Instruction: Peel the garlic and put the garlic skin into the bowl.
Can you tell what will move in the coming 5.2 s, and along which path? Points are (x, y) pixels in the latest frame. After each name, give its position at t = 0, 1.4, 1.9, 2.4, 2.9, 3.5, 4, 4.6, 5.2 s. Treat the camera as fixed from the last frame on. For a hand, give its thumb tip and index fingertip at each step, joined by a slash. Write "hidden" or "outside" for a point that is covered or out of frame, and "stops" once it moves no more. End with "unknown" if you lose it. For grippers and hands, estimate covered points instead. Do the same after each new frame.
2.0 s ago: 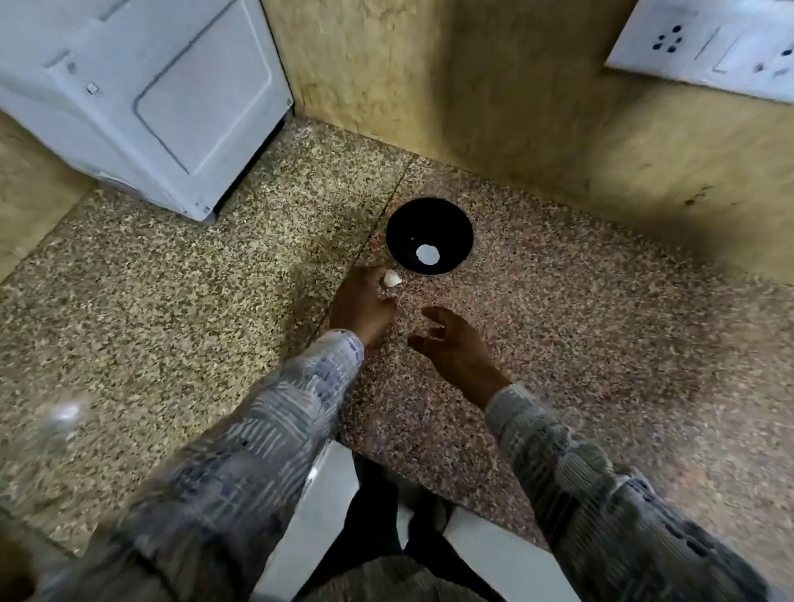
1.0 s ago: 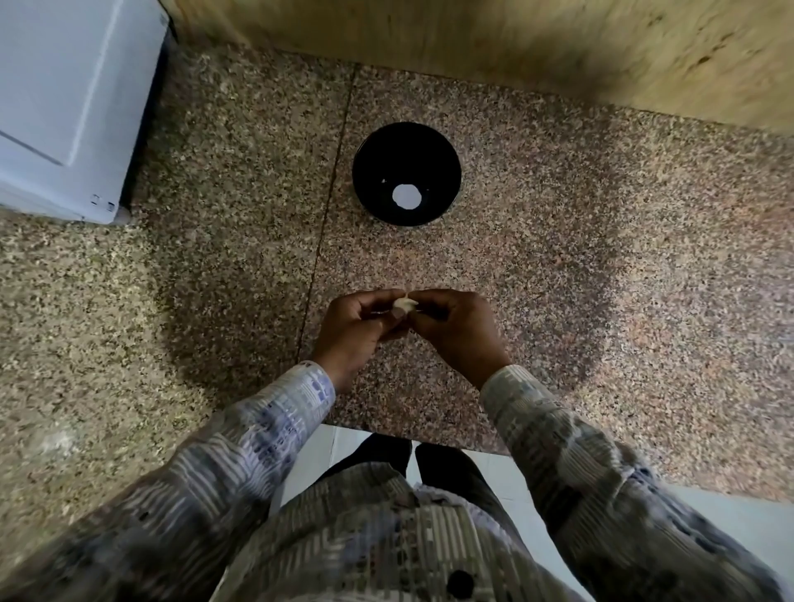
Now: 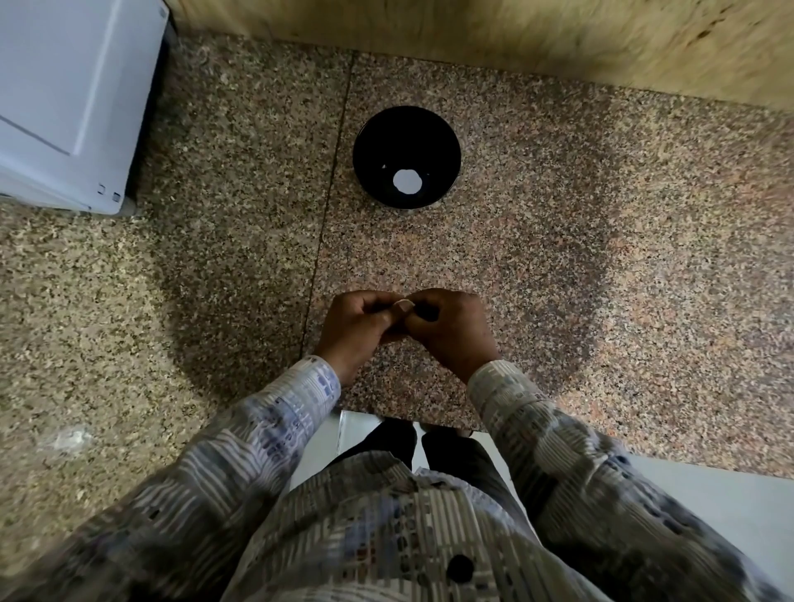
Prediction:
white garlic bulb: (403, 304) (404, 308) (402, 310) (399, 305) (398, 290) (405, 303) (397, 307) (347, 295) (333, 296)
small garlic clove: hidden hidden hidden hidden hidden hidden hidden (385, 289) (403, 296)
left hand: (404, 309)/(405, 302) (398, 315)/(405, 303) (398, 316)/(403, 307) (395, 306)/(400, 300) (395, 288)/(401, 294) (398, 303)/(400, 304) (389, 298)/(389, 301) (358, 289)/(349, 267) (365, 300)/(366, 289)
right hand: (407, 314)/(404, 306) (400, 315)/(404, 309) (399, 319)/(406, 312) (404, 316)/(408, 304) (403, 297)/(393, 297) (413, 297)/(395, 306) (405, 304)/(394, 302) (390, 301)/(381, 294) (410, 306)/(394, 298)

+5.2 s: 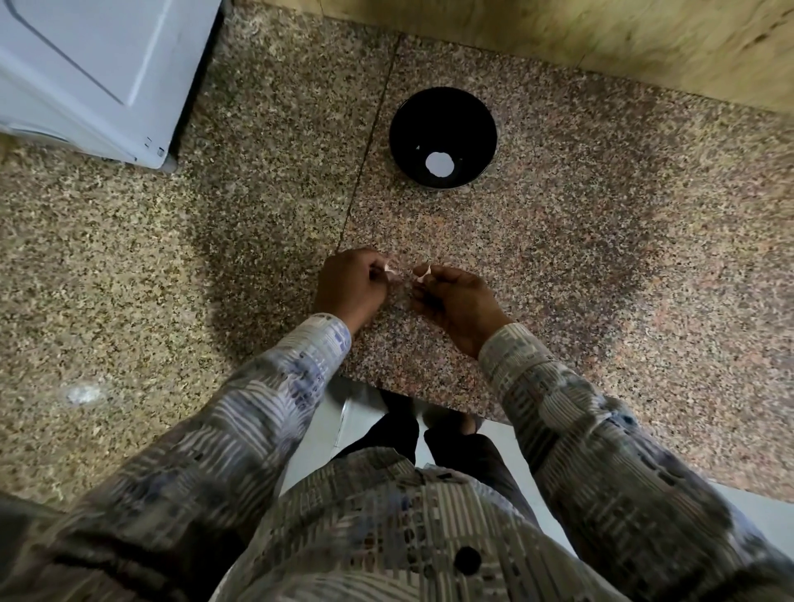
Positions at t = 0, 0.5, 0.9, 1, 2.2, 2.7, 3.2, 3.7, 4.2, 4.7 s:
small garlic clove: (423, 274) (436, 292) (443, 297) (443, 297) (441, 293) (443, 292) (446, 288) (448, 293) (441, 297) (440, 299)
left hand: (385, 274)/(387, 264) (426, 294)/(439, 281) (434, 297)/(438, 292) (432, 301)/(438, 293) (432, 299)/(436, 297) (431, 296)/(439, 291) (437, 291)/(444, 286) (440, 300)/(448, 297) (437, 303)/(437, 297) (430, 310)/(438, 307)
right hand: (429, 284)/(414, 276) (448, 292)/(435, 293) (452, 296)/(447, 302) (447, 295)/(446, 300) (453, 288)/(451, 292) (453, 298)/(448, 297) (454, 286)/(450, 284) (459, 292)/(453, 296) (461, 298)/(458, 301) (451, 300)/(440, 302)

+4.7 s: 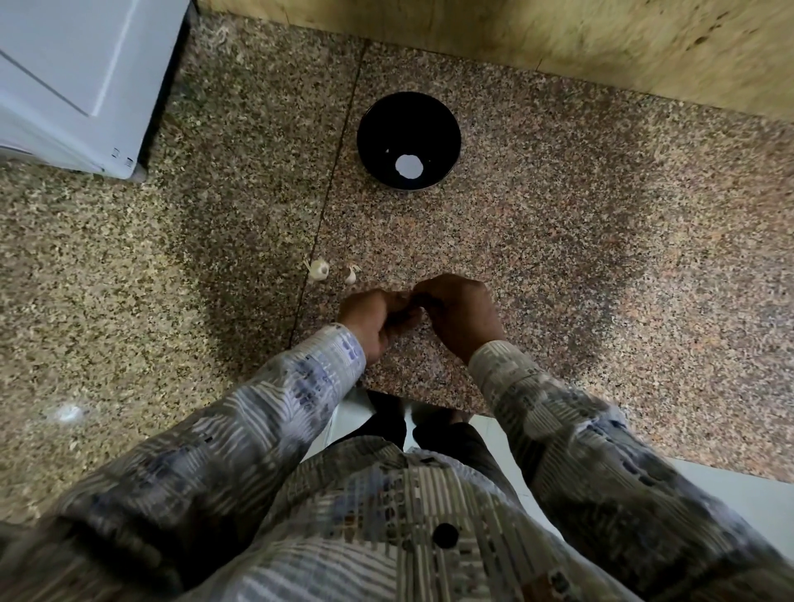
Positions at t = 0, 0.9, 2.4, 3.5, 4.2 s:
small garlic clove: (413, 297) (418, 296) (413, 287) (420, 243) (420, 243)
bunch of garlic skins: hidden hidden (415, 307) (386, 332) (409, 411)
left hand: (405, 309)/(412, 305) (411, 309)/(415, 297) (401, 292)/(409, 295) (376, 309)/(396, 309) (415, 382)/(423, 394)
right hand: (424, 298)/(413, 300) (427, 301)/(425, 299) (428, 298)/(421, 292) (432, 270)/(428, 258) (415, 338)/(422, 294)

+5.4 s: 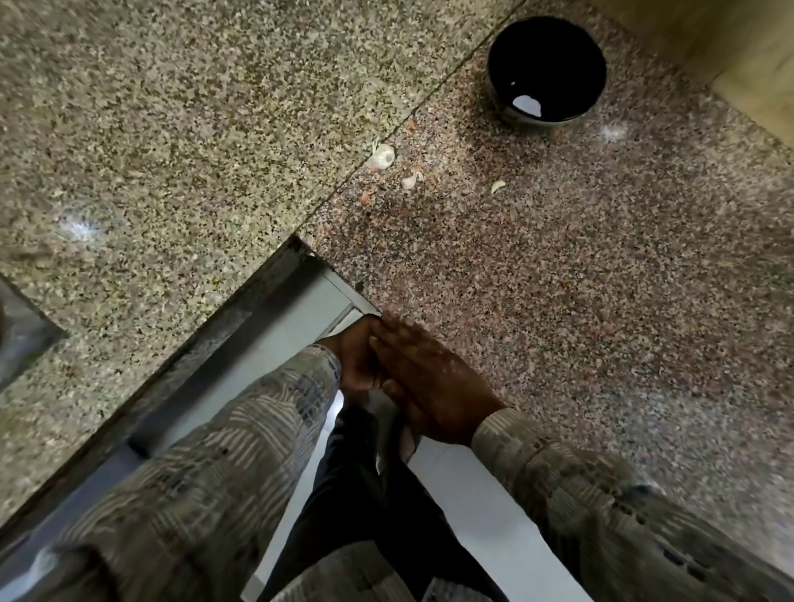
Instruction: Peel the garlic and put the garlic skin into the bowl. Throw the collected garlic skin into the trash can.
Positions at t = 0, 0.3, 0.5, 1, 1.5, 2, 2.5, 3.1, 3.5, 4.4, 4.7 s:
bunch of garlic skins: (401, 352) (402, 356) (398, 359) (324, 397) (132, 547) (160, 551) hidden hidden hidden hidden hidden
left hand: (405, 330)/(420, 341) (408, 344)/(430, 366) (403, 346)/(426, 370) (321, 383)/(334, 400) (134, 528)/(149, 527) (153, 549)/(158, 533) (144, 565)/(161, 533) (159, 546)/(160, 535) (139, 565)/(147, 547) outside outside
right hand: (391, 380)/(378, 335) (453, 286)/(411, 300) (482, 271)/(441, 276) (372, 294)/(348, 322) (139, 443)/(122, 471) (139, 533)/(138, 543) (164, 562)/(157, 557) (138, 552)/(154, 549) (178, 539)/(170, 528) outside outside

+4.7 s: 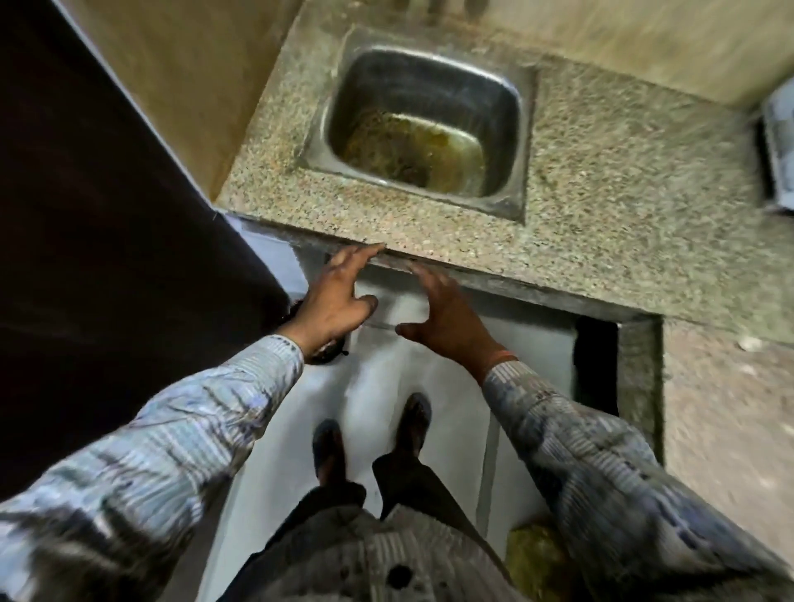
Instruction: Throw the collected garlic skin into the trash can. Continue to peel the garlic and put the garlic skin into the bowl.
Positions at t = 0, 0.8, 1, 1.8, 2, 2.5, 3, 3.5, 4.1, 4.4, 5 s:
white garlic bulb: (749, 343) (749, 343) (749, 343) (749, 343) (753, 347) (761, 359) hidden hidden (750, 341) stops
small garlic clove: outside outside outside (766, 426) (764, 421) outside stops
small garlic clove: hidden hidden hidden hidden hidden hidden outside outside (770, 418) (767, 419) (764, 420)
left hand: (369, 304)/(381, 246) (662, 394)/(728, 353) (727, 419)/(788, 382) (755, 382)/(774, 372) (762, 364)/(780, 362) (774, 364)/(766, 352) outside (782, 371)/(779, 363) (771, 409)/(766, 413) (766, 408)/(755, 406) (766, 408)/(755, 408)
right hand: (395, 331)/(410, 263) (681, 436)/(758, 409) (749, 454)/outside outside outside outside outside outside (775, 428)/(772, 426) (773, 418)/(770, 428) (769, 419)/(765, 430)

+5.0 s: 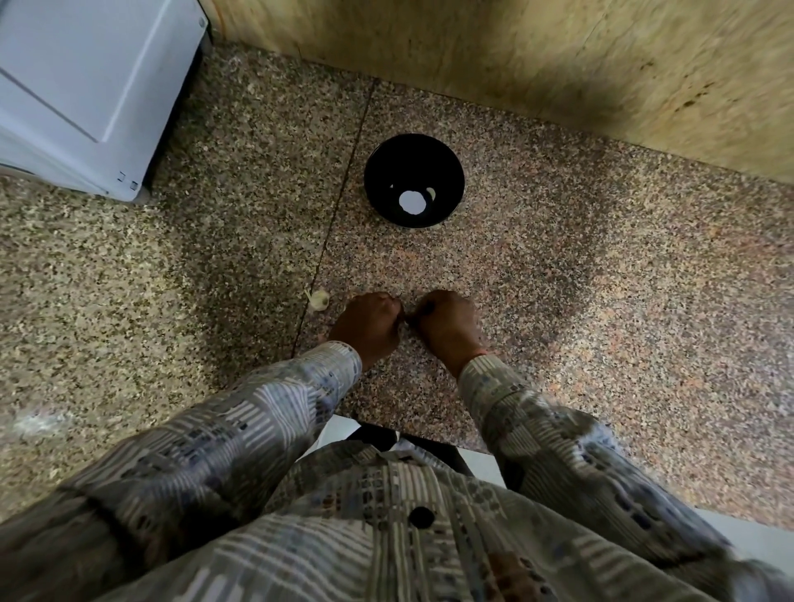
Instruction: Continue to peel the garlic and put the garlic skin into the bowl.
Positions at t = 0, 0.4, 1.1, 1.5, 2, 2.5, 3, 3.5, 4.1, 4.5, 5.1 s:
small garlic clove: (407, 319) (406, 320) (398, 306) (411, 302) (444, 311) (416, 346) (375, 351) (400, 338) (405, 326) (399, 328) (396, 330)
left hand: (395, 320)/(395, 318) (398, 323)/(394, 319) (398, 308)/(400, 305) (401, 302)/(410, 305) (421, 309)/(429, 313) (401, 348)/(406, 346) (367, 354)/(368, 351) (386, 343)/(393, 338) (393, 339)/(396, 330) (386, 330)/(391, 326) (388, 327)/(393, 333)
right hand: (406, 312)/(417, 321) (407, 315)/(417, 324) (411, 309)/(408, 307) (425, 292)/(417, 293) (453, 303)/(449, 307) (433, 327)/(434, 335) (412, 328)/(409, 332) (405, 341)/(402, 338) (417, 332)/(415, 327) (419, 330)/(412, 333) (404, 331)/(401, 333)

